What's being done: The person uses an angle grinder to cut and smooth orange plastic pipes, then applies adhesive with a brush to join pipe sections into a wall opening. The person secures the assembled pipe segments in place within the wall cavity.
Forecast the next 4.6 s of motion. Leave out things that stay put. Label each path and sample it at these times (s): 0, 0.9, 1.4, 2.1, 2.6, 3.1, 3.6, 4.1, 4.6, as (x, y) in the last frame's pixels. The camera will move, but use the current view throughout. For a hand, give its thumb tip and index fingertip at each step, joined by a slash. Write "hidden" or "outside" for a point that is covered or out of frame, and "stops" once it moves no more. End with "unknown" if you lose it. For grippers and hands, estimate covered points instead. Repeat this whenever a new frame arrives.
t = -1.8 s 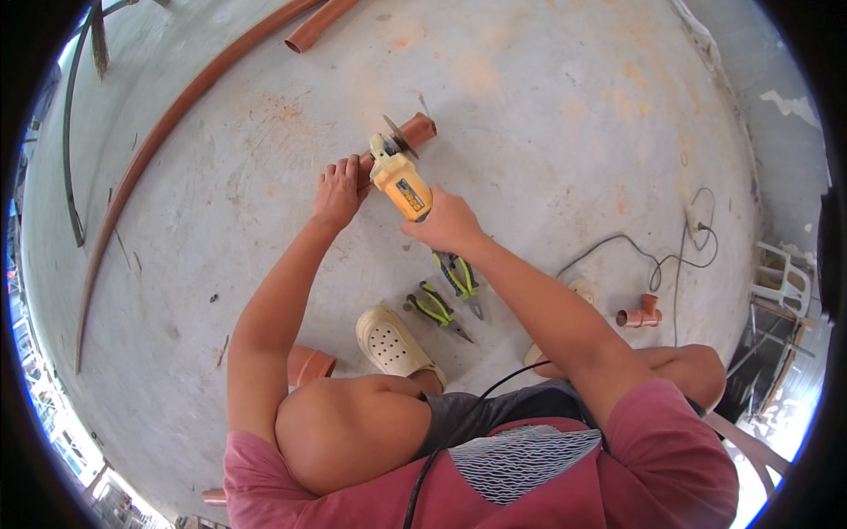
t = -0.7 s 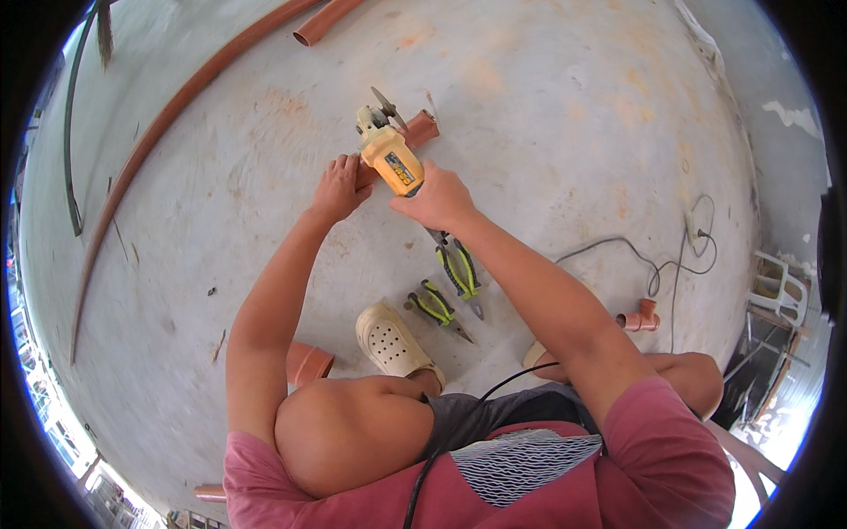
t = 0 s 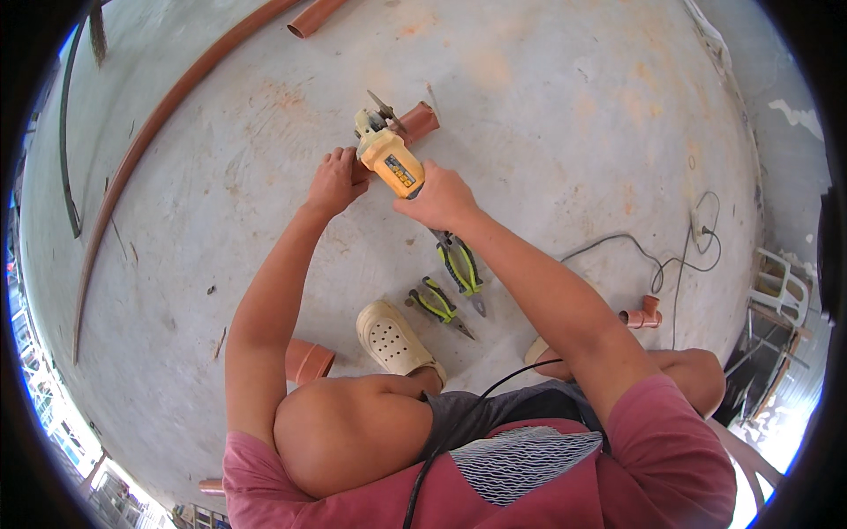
yellow angle grinder: (392, 160) (401, 172) (408, 179) (524, 180) (505, 179) (496, 182) (487, 188) (454, 200) (421, 221)
short orange pipe piece: (420, 122) (421, 121) (415, 107) (406, 120) (365, 139) (368, 160) (361, 156) (365, 172) (373, 165)
medium orange pipe piece: (361, 167) (360, 159) (362, 150) (289, 151) (238, 156) stops
left hand: (362, 181)/(354, 148) (362, 182)/(355, 149) (358, 180)/(345, 153) (413, 119)/(420, 106) (372, 154)/(359, 131) (380, 171)/(359, 151) (378, 166)/(346, 145) (375, 187)/(352, 162) (378, 191)/(359, 159)
right hand: (399, 201)/(426, 178) (408, 217)/(433, 194) (414, 224)/(439, 197) (508, 213)/(530, 199) (493, 214)/(514, 198) (486, 218)/(507, 202) (479, 225)/(500, 208) (457, 242)/(479, 219) (433, 265)/(454, 239)

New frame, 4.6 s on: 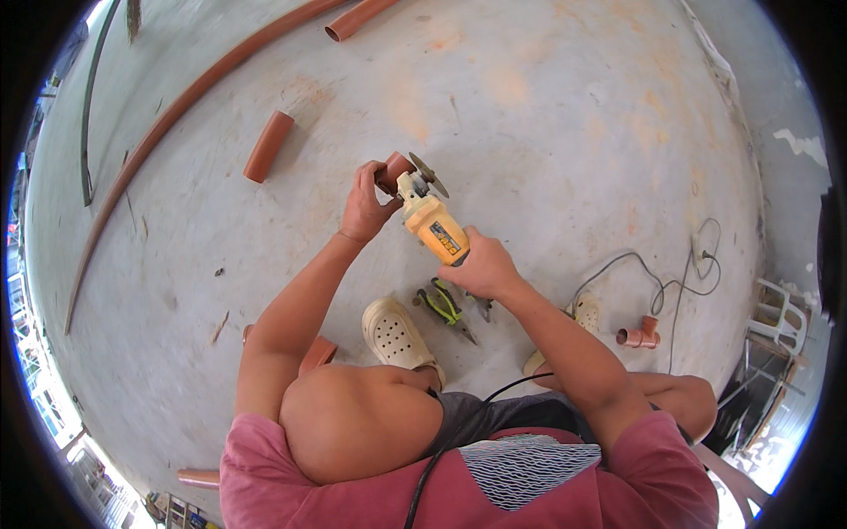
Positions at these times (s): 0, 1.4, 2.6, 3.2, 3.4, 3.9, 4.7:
short orange pipe piece: (394, 172) (399, 173) (376, 153) (391, 157) (392, 157) (391, 157) (376, 152)
left hand: (396, 198)/(383, 164) (397, 200)/(393, 170) (369, 155)/(376, 156) (387, 163)/(389, 159) (391, 165)/(390, 158) (398, 169)/(384, 155) (357, 152)/(379, 153)
right hand: (444, 270)/(466, 248) (444, 275)/(467, 252) (454, 262)/(476, 238) (450, 267)/(472, 241) (451, 268)/(474, 242) (450, 266)/(473, 241) (456, 263)/(480, 238)

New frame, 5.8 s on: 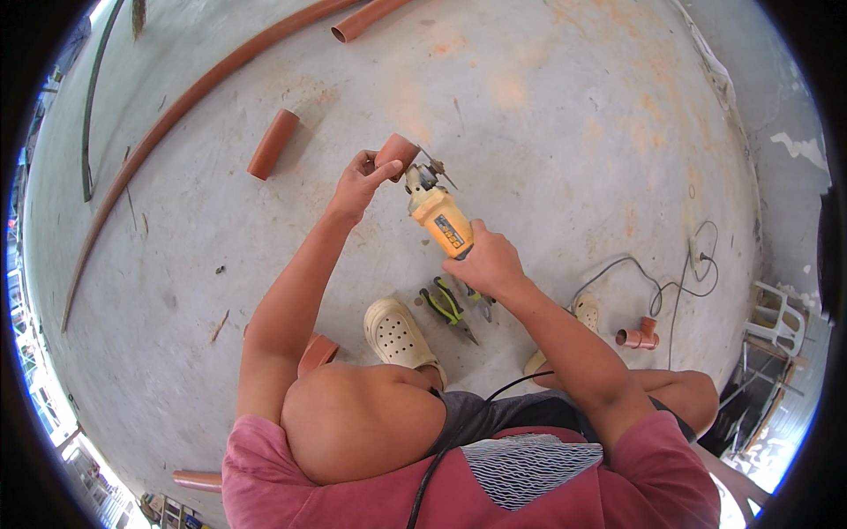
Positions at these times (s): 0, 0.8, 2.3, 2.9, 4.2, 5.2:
yellow angle grinder: (441, 220) (446, 217) (510, 144) (539, 122) (529, 124) (529, 124)
short orange pipe piece: (396, 156) (385, 157) (365, 163) (374, 155) (413, 160) (446, 165)
left hand: (397, 163)/(390, 158) (385, 164)/(377, 157) (498, 244)/(495, 214) (393, 156)/(363, 151) (415, 178)/(400, 150) (422, 170)/(431, 188)
right hand: (449, 264)/(474, 239) (453, 261)/(476, 238) (490, 166)/(499, 170) (523, 145)/(554, 151) (438, 144)/(443, 141) (447, 179)/(464, 157)

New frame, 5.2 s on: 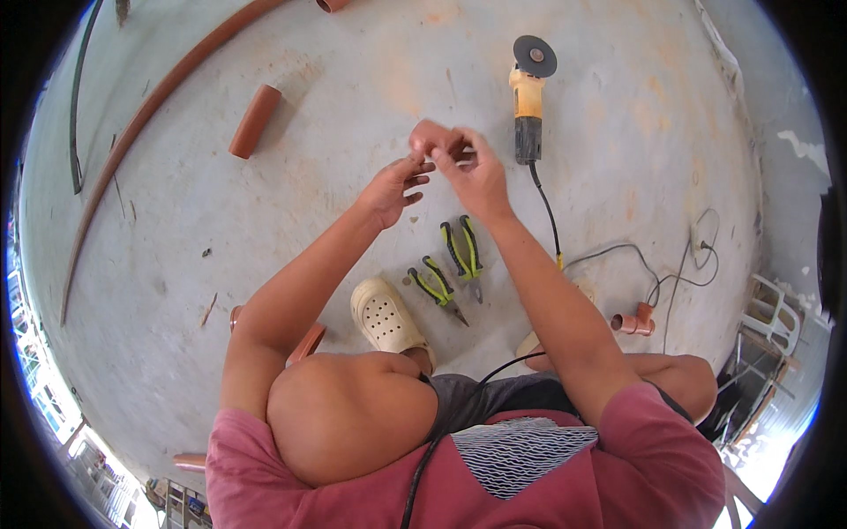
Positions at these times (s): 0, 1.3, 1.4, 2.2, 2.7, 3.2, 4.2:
short orange pipe piece: (434, 139) (625, 159) (745, 225) hidden (811, 342) hidden hidden
left hand: (410, 143)/(421, 162) (510, 121)/(480, 148) (693, 197)/(652, 210) unknown
right hand: (436, 154)/(456, 130) (605, 172)/(604, 173) (736, 233)/(716, 233) (770, 439)/(763, 443) (755, 442)/(749, 441) (713, 498)/(708, 498) (634, 507)/(625, 511)

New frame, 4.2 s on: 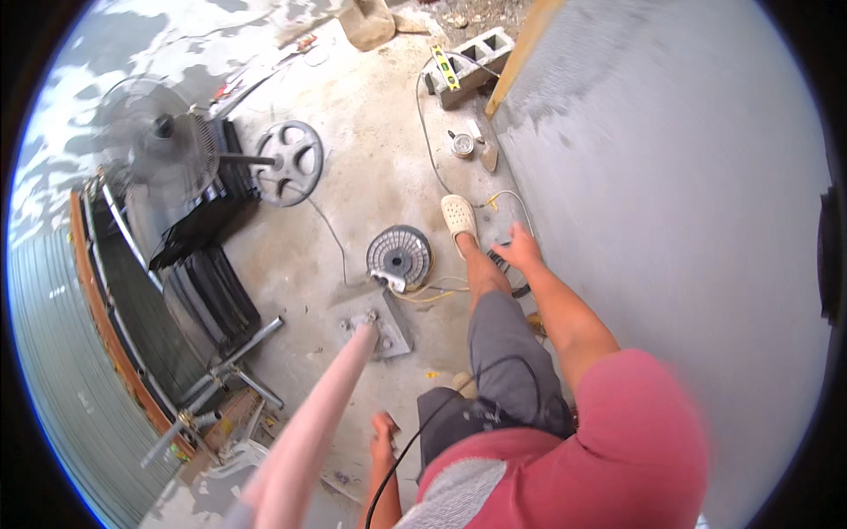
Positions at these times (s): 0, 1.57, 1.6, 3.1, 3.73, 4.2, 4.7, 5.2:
short orange pipe piece: hidden outside outside (730, 57) (702, 124) (681, 195) (693, 208) (700, 206)
small yellow adhesive can: (463, 145) outside outside (663, 76) (664, 162) (638, 200) stops
round metal can lid: (463, 143) outside outside (691, 72) (683, 168) (655, 200) stops
left hand: (384, 418)/(391, 428) outside outside (735, 53)/(726, 59) (706, 122)/(703, 122) (683, 195)/(678, 194) (692, 201)/(692, 204) (698, 198)/(699, 201)
right hand: (496, 251)/(513, 233) outside outside (659, 69)/(652, 84) (662, 158)/(657, 170) (638, 192)/(632, 207) (637, 198)/(632, 213) (633, 196)/(627, 213)

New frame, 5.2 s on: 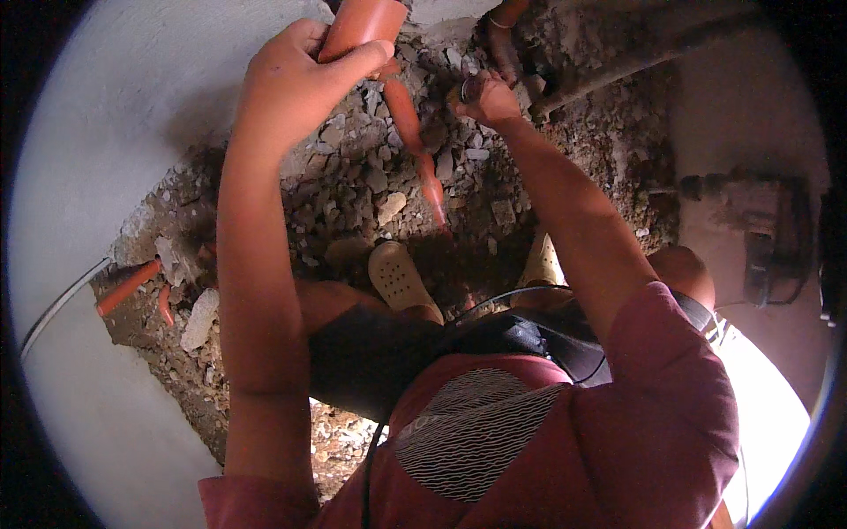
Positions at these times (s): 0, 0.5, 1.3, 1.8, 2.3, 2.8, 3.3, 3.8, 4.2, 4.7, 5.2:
short orange pipe piece: (363, 29) (379, 34) (358, 55) (374, 24) (371, 1) outside (377, 4) (368, 0) outside (359, 16) (362, 79)
round metal can lid: (470, 89) (471, 93) (479, 130) (484, 159) (484, 159) (484, 159) (473, 170) (474, 146) (432, 150) (489, 187) (698, 224)
left hand: (386, 54)/(338, 61) (404, 62)/(354, 64) (377, 76)/(342, 71) (386, 29)/(360, 28) (378, 6)/(354, 12) (381, 8)/(350, 7) (389, 9)/(362, 5) (379, 13)/(343, 9) (389, 9)/(355, 5) (362, 24)/(334, 13) (361, 82)/(345, 61)
right hand: (457, 112)/(478, 77) (455, 111)/(478, 84) (500, 108)/(524, 100) (488, 138)/(503, 131) (454, 75)/(480, 71) (485, 88)/(494, 86) (473, 200)/(481, 157) (463, 178)/(486, 134) (431, 181)/(441, 132) (487, 214)/(471, 169) (655, 239)/(670, 213)

